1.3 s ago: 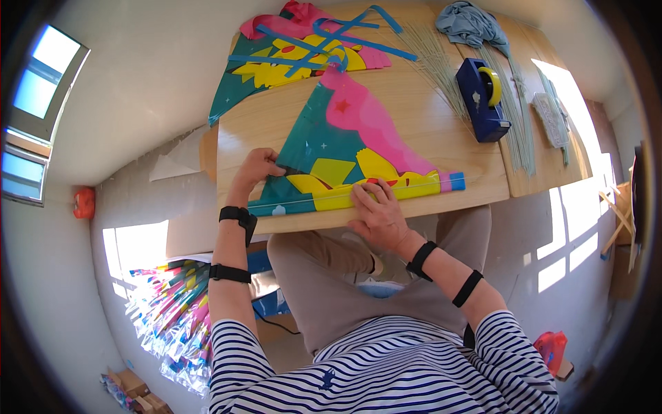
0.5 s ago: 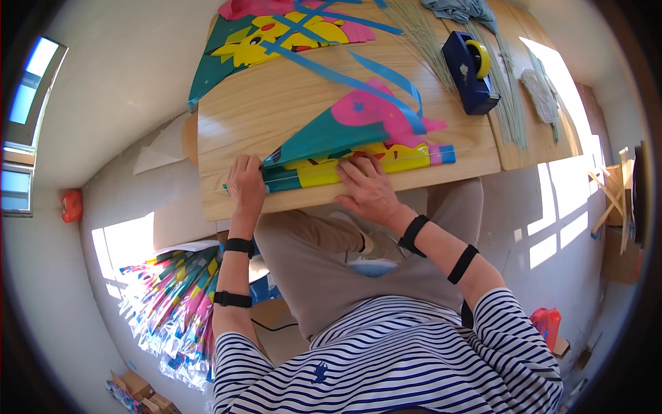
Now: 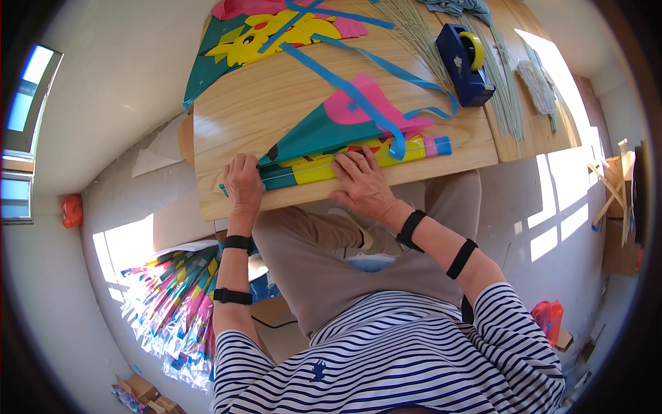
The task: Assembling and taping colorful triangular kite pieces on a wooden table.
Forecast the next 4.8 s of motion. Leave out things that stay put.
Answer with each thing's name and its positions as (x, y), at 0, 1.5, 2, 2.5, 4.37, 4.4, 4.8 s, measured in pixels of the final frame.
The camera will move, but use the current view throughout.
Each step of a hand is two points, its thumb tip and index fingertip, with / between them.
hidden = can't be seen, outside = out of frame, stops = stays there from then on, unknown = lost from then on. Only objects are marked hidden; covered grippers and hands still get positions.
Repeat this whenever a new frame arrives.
left hand: (253, 166)/(255, 165) (243, 174)/(243, 173) (266, 180)/(267, 167) (322, 178)/(327, 160) (328, 175)/(332, 155) stops

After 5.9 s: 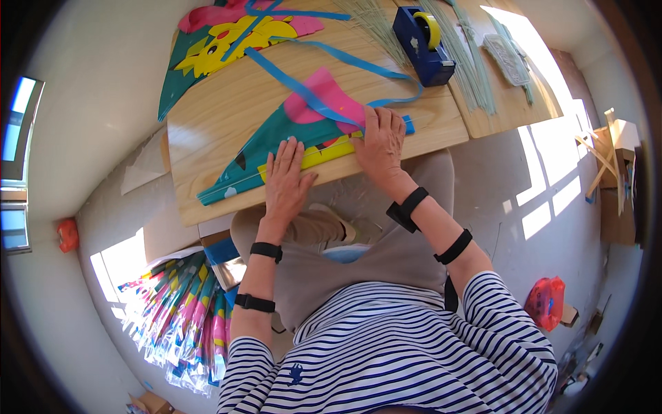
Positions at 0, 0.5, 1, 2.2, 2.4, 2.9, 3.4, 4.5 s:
right hand: (358, 135)/(364, 115) (428, 84)/(427, 93) (449, 94)/(449, 99) (382, 112)/(381, 105) (409, 106)/(407, 98) (468, 109)/(466, 102) (499, 106)/(493, 97) (232, 133)/(234, 125)

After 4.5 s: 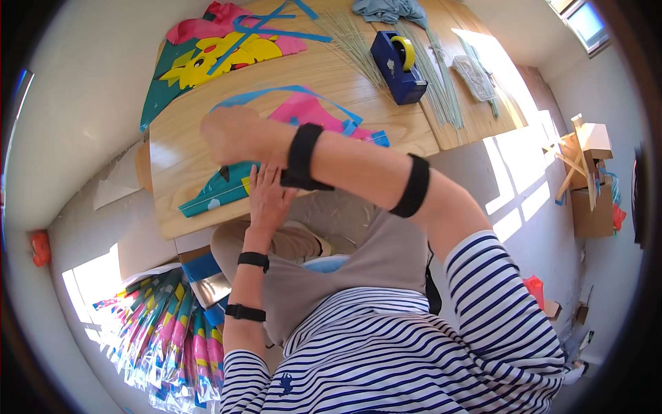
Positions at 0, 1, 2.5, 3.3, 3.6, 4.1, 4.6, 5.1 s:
teal, pink and yellow kite with blue ribbon tails: (281, 143) (279, 150) (273, 158) (275, 150) stops
right hand: (221, 145)/(222, 137) (353, 118)/(354, 115) (235, 160)/(231, 155) (188, 185)/(186, 182) (216, 168)/(215, 163) (298, 173)/(294, 148) (288, 187)/(290, 151) (290, 204)/(289, 151)

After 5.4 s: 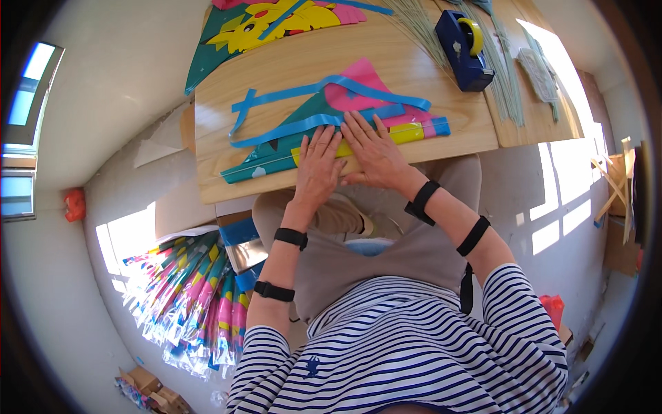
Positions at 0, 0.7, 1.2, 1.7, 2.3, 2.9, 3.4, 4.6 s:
teal, pink and yellow kite with blue ribbon tails: (333, 121) (334, 122) (334, 121) (332, 120) (335, 120) (339, 118) (348, 117) hidden
left hand: (341, 160)/(338, 133) (318, 125)/(306, 126) (286, 141)/(277, 141) (287, 90)/(284, 80) (311, 80)/(303, 82) (303, 48)/(302, 53) (375, 31)/(380, 23) (426, 45)/(429, 39)

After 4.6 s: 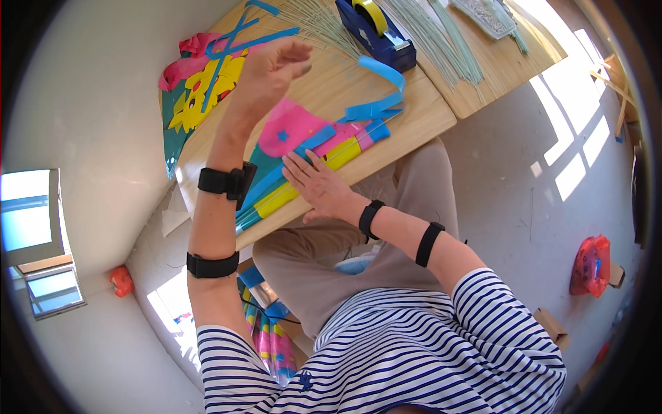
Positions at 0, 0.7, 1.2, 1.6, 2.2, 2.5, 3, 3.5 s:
left hand: (309, 66)/(311, 55) (331, 121)/(329, 123) (336, 124)/(341, 116) (349, 114)/(352, 103) (346, 132)/(350, 129) (266, 178)/(269, 176) (268, 211)/(258, 199) (216, 218)/(213, 218)

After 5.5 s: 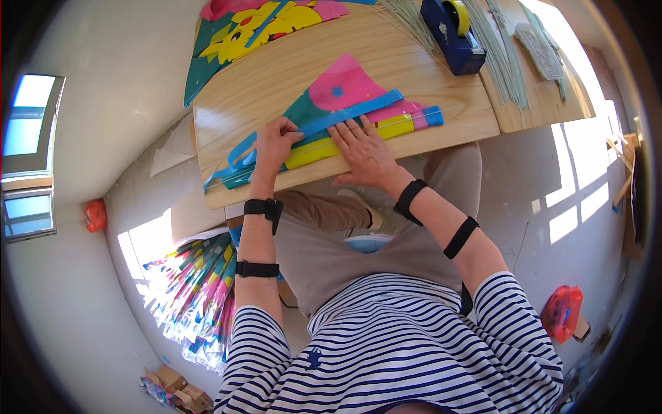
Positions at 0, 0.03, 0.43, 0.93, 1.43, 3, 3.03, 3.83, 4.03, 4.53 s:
left hand: (300, 135)/(294, 132) (301, 134)/(294, 132) (304, 135)/(294, 129) (320, 151)/(317, 131) (324, 150)/(320, 130) (240, 164)/(238, 158) (230, 170)/(227, 165) (251, 162)/(244, 158) (242, 163)/(238, 157) (230, 175)/(225, 175)
right hand: (337, 180)/(332, 125) (337, 180)/(332, 125) (337, 180)/(332, 126) (338, 178)/(332, 125) (339, 177)/(334, 124) (329, 168)/(332, 121) (330, 168)/(332, 121) unknown

